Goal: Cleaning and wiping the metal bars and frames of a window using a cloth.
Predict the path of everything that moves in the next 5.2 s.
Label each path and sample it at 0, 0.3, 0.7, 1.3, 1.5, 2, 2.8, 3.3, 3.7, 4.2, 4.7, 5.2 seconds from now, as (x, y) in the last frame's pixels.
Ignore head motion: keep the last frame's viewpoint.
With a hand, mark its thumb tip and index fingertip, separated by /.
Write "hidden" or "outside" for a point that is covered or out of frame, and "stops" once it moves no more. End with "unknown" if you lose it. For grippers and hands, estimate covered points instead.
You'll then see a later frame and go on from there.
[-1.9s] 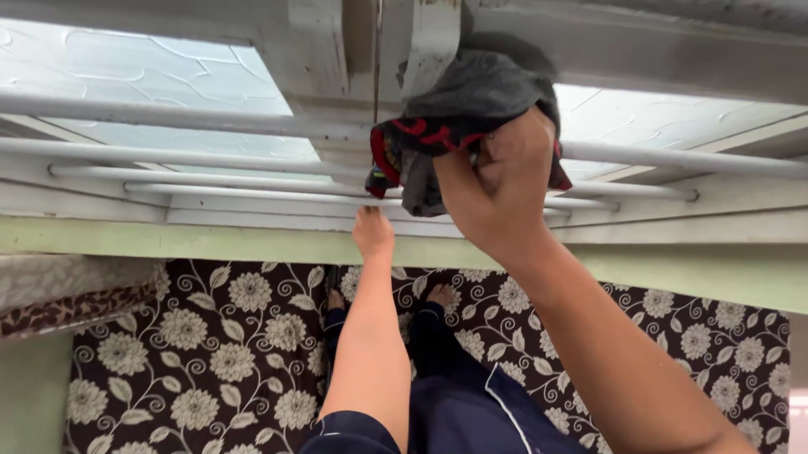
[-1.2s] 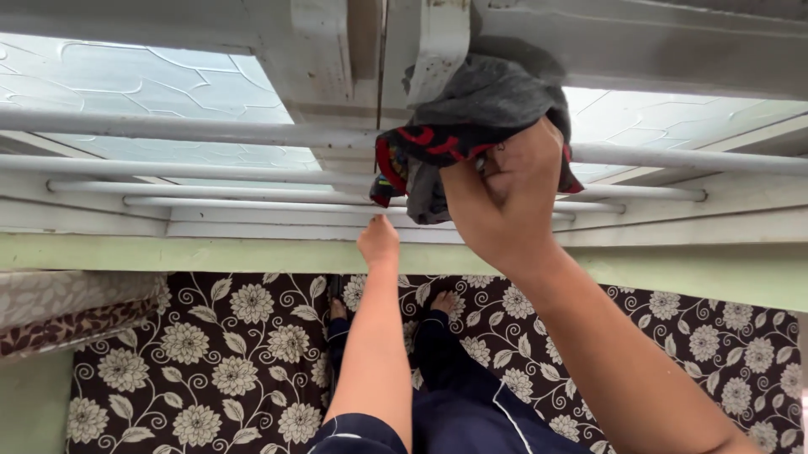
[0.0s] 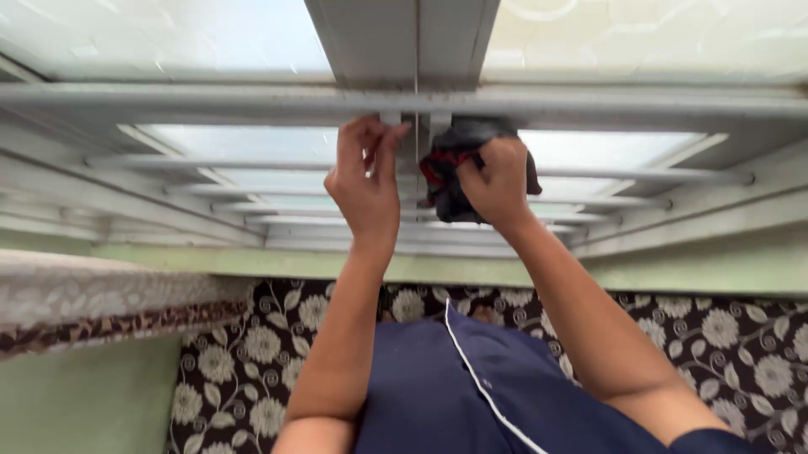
dark grey cloth with red trim: (470, 161) (472, 161) (480, 164) outside outside hidden hidden hidden hidden outside outside hidden
left hand: (391, 129)/(377, 124) (394, 122)/(390, 108) (418, 117)/(406, 102) unknown
right hand: (463, 159)/(448, 145) (466, 151)/(465, 154) (480, 158)/(480, 149) outside outside unknown

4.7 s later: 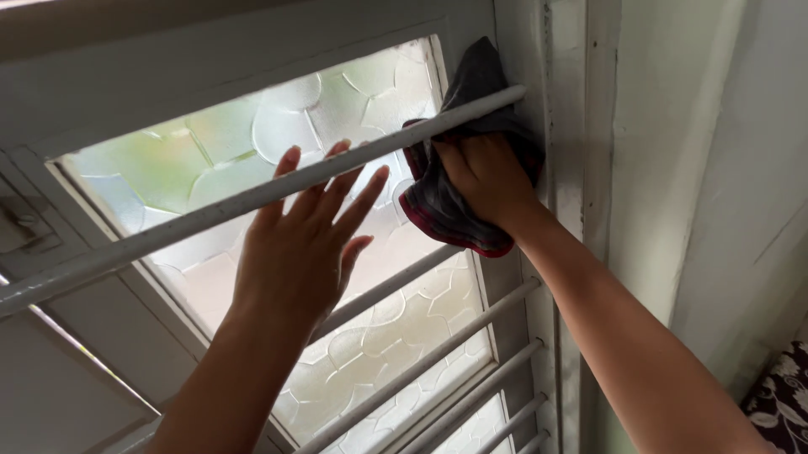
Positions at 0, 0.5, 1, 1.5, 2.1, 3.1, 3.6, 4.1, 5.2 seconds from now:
dark grey cloth with red trim: (473, 151) (452, 113) (418, 31) (235, 83) (220, 142) (306, 236) (297, 188) (308, 237) (376, 355)
left hand: (372, 242)/(383, 171) (376, 189)/(356, 135) (224, 163)/(88, 74) (183, 213)/(93, 158) (142, 216)/(14, 190) (145, 240)/(48, 191) (195, 287)/(147, 225) (160, 296)/(122, 219) (288, 397)/(241, 326)
right hand: (441, 145)/(442, 159) (405, 76)/(397, 81) (358, 36)/(366, 36) (170, 100)/(199, 112) (138, 152)/(181, 150) (279, 259)/(236, 227) (247, 211)/(228, 183) (293, 244)/(294, 245) (359, 401)/(318, 373)

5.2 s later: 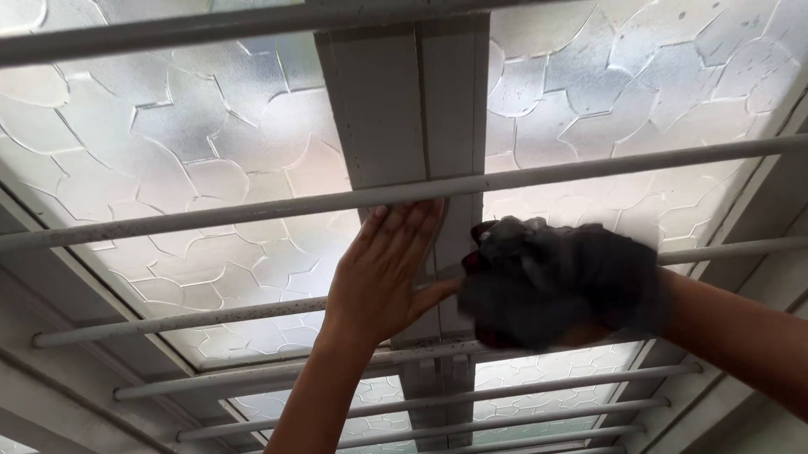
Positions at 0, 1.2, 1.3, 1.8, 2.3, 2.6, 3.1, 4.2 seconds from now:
dark grey cloth with red trim: (555, 280) (614, 228) (594, 207) (660, 254) (693, 230) (743, 280) (748, 281) (590, 285)
left hand: (461, 281)/(440, 199) (446, 300)/(458, 246) (454, 299)/(466, 245) (509, 287)/(524, 226) (591, 276)/(605, 211) (622, 291)/(637, 227) (663, 300)/(659, 236) (498, 349)/(463, 289)
right hand: (523, 314)/(482, 273) (525, 251)/(530, 238) (529, 233)/(542, 219) (592, 298)/(571, 289) (622, 254)/(640, 233) (695, 297)/(699, 291) (713, 279)/(737, 255) (532, 290)/(530, 282)

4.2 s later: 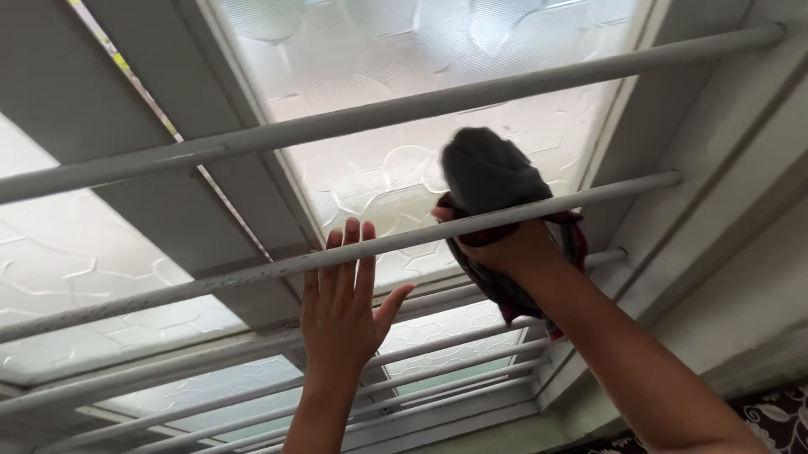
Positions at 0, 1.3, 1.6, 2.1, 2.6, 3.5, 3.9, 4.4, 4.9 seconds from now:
dark grey cloth with red trim: (505, 208) (405, 272) (424, 260) (445, 246) (512, 222) (558, 244) (559, 308) (548, 361) (532, 316)
left hand: (412, 286)/(366, 229) (333, 305)/(319, 256) (370, 317)/(330, 255) (388, 319)/(348, 249) (453, 307)/(425, 218) (515, 313)/(499, 223) (503, 334)/(516, 314) (498, 374)/(512, 358) (473, 331)/(483, 313)
right hand: (444, 220)/(444, 210) (393, 301)/(382, 287) (419, 294)/(406, 279) (400, 252)/(373, 221) (486, 264)/(468, 248) (525, 257)/(530, 249) (538, 330)/(536, 308) (503, 366)/(505, 345) (503, 328)/(503, 310)

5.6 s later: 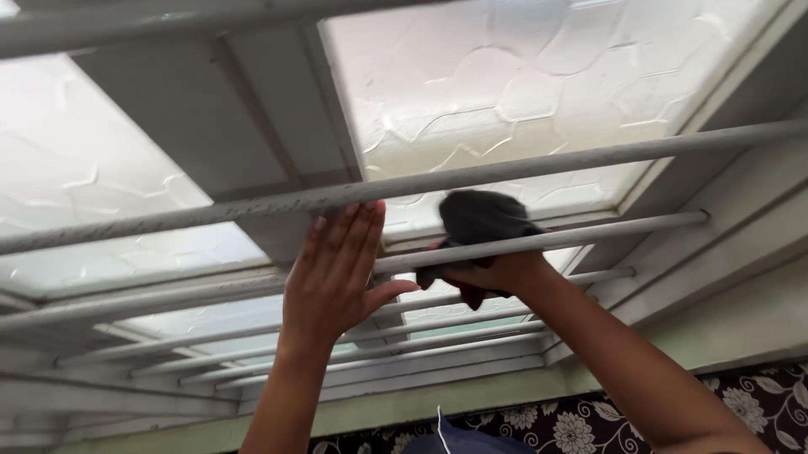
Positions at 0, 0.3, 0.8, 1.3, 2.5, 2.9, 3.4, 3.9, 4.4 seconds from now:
dark grey cloth with red trim: (482, 237) (429, 238) (489, 250) (583, 249) (442, 267) (466, 255) (586, 230) (519, 245) (566, 284)
left hand: (417, 287)/(380, 208) (376, 279)/(345, 202) (372, 265)/(350, 196) (415, 268)/(405, 204) (381, 271)/(407, 252) (401, 262)/(426, 226) (419, 267)/(444, 236) (429, 260)/(456, 233) (418, 259)/(442, 234)
right hand: (436, 263)/(436, 245) (390, 270)/(395, 236) (457, 272)/(459, 225) (538, 245)/(572, 209) (399, 296)/(412, 272) (440, 283)/(448, 242) (560, 237)/(569, 225) (495, 243)/(484, 246) (593, 285)/(582, 265)

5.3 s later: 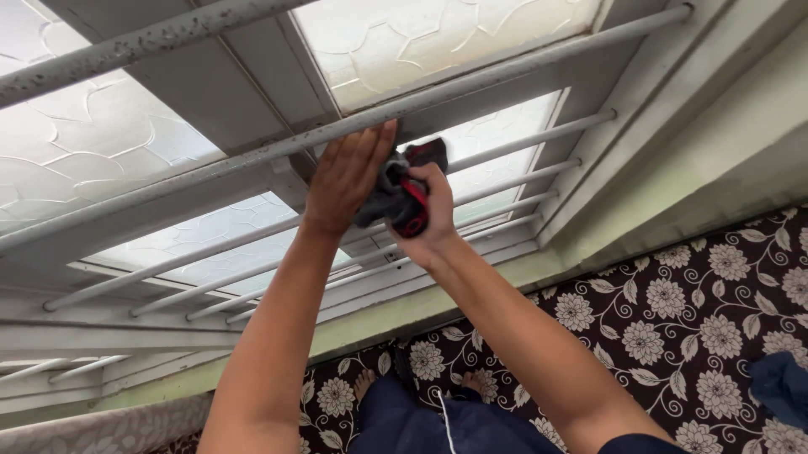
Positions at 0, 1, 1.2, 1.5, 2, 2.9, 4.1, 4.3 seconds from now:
dark grey cloth with red trim: (404, 189) (464, 224) (479, 222) (474, 228) (511, 210) (403, 162) (539, 124) (539, 125)
left hand: (372, 156)/(387, 123) (440, 202)/(449, 194) (459, 198)/(474, 193) (400, 188)/(415, 186) (494, 252)/(500, 216) (375, 170)/(395, 129) (432, 174)/(371, 157) (427, 182)/(368, 154)
right hand: (414, 169)/(399, 169) (504, 234)/(508, 225) (477, 271)/(528, 193) (498, 241)/(516, 198) (534, 212)/(526, 193) (393, 195)/(396, 184) (499, 166)/(521, 125) (494, 159)/(521, 122)

